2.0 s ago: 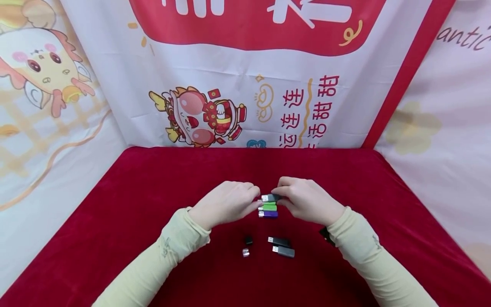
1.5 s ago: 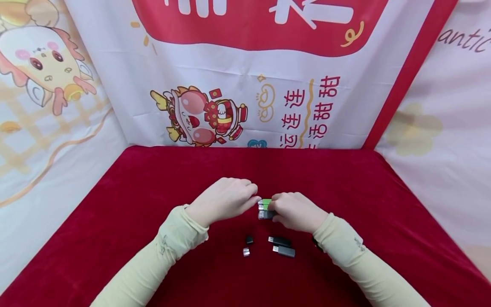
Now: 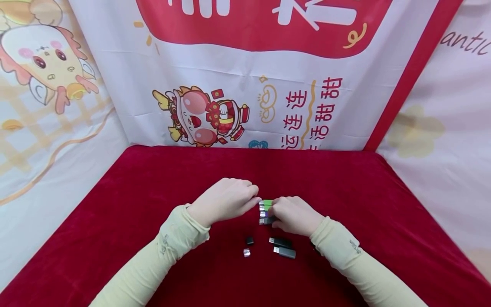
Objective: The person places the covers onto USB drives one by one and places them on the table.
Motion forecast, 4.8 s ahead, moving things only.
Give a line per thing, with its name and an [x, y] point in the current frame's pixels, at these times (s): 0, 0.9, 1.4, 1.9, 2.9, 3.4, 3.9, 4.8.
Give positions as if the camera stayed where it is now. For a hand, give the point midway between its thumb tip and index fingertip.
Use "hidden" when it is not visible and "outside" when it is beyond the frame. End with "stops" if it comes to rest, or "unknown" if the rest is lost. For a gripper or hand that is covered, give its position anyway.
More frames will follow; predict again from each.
black USB drive: [280, 242] [280, 242] [280, 242] [280, 242] [280, 242] [279, 240] [279, 241] [281, 226]
left hand: [251, 201] [251, 201] [248, 202] [252, 205] [247, 221] [245, 221] [245, 221] [246, 234]
right hand: [267, 223] [269, 222] [274, 216] [280, 229] [279, 240] [279, 242] [280, 243] [281, 229]

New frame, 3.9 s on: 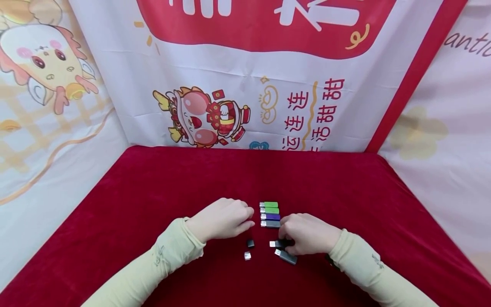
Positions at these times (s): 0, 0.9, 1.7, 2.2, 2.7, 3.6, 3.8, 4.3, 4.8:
black USB drive: [280, 244] [282, 229] [284, 223] [284, 224] [284, 223] [284, 224] [284, 223] [283, 222] [279, 223]
black USB cap: [250, 244] [250, 244] [250, 244] [250, 241] [251, 238] [251, 229] [252, 226] [259, 222] [262, 223]
left hand: [245, 224] [247, 237] [247, 242] [244, 244] [245, 239] [247, 230] [249, 228] [255, 221] [258, 222]
right hand: [281, 246] [282, 232] [283, 227] [283, 227] [283, 227] [283, 226] [284, 226] [282, 225] [279, 225]

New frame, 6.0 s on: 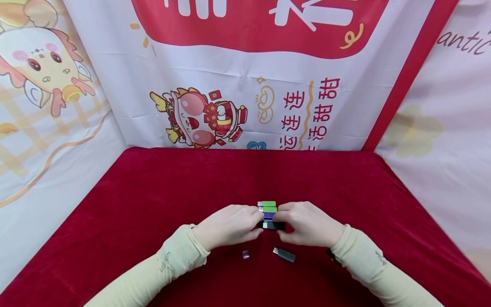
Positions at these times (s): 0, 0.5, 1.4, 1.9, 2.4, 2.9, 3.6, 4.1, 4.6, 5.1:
black USB drive: [274, 226] [274, 225] [272, 222] [272, 219] [272, 214] [269, 210] [269, 211] [269, 215] [268, 215] [271, 225]
black USB cap: [260, 225] [260, 225] [261, 221] [262, 217] [262, 213] [260, 209] [261, 210] [260, 215] [260, 215] [263, 226]
left hand: [256, 225] [256, 225] [256, 223] [256, 219] [257, 215] [255, 214] [254, 215] [253, 218] [250, 218] [245, 218]
right hand: [275, 229] [274, 228] [269, 226] [270, 222] [270, 217] [268, 213] [268, 212] [267, 219] [268, 218] [272, 228]

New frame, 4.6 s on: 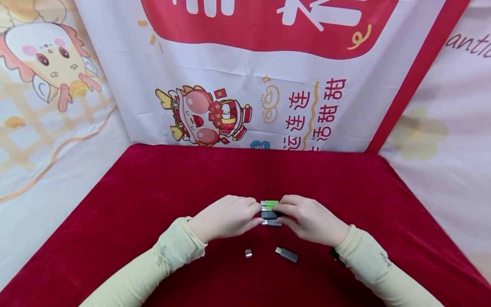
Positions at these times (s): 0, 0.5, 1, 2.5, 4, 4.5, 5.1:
black USB drive: [272, 215] [275, 225] [272, 229] stops
black USB cap: [264, 215] [267, 226] stops
left hand: [254, 217] [249, 217] [248, 216] [246, 218] stops
right hand: [272, 218] [275, 228] [272, 231] [287, 233] [285, 257] [283, 255] [282, 246]

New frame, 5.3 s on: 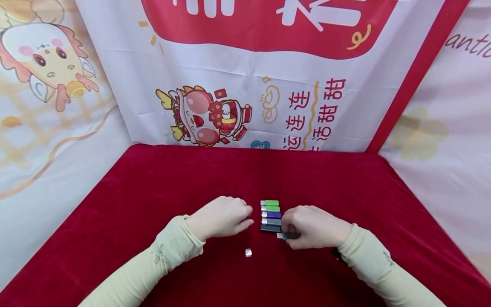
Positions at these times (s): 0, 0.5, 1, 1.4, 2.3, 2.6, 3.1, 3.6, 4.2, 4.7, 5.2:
gray USB drive: [288, 235] [293, 223] [297, 218] [298, 217] [297, 217] [297, 218] [297, 218] [297, 218] [297, 216] [293, 214] [287, 210]
clear USB cap: [248, 252] [248, 252] [248, 252] [248, 252] [249, 251] [249, 250] [248, 251] [251, 242] [251, 224] [259, 204] [264, 208]
left hand: [244, 222] [244, 231] [244, 241] [241, 251] [242, 254] [242, 253] [240, 250] [246, 240] [245, 227] [257, 209] [263, 211]
right hand: [283, 238] [287, 227] [291, 222] stops

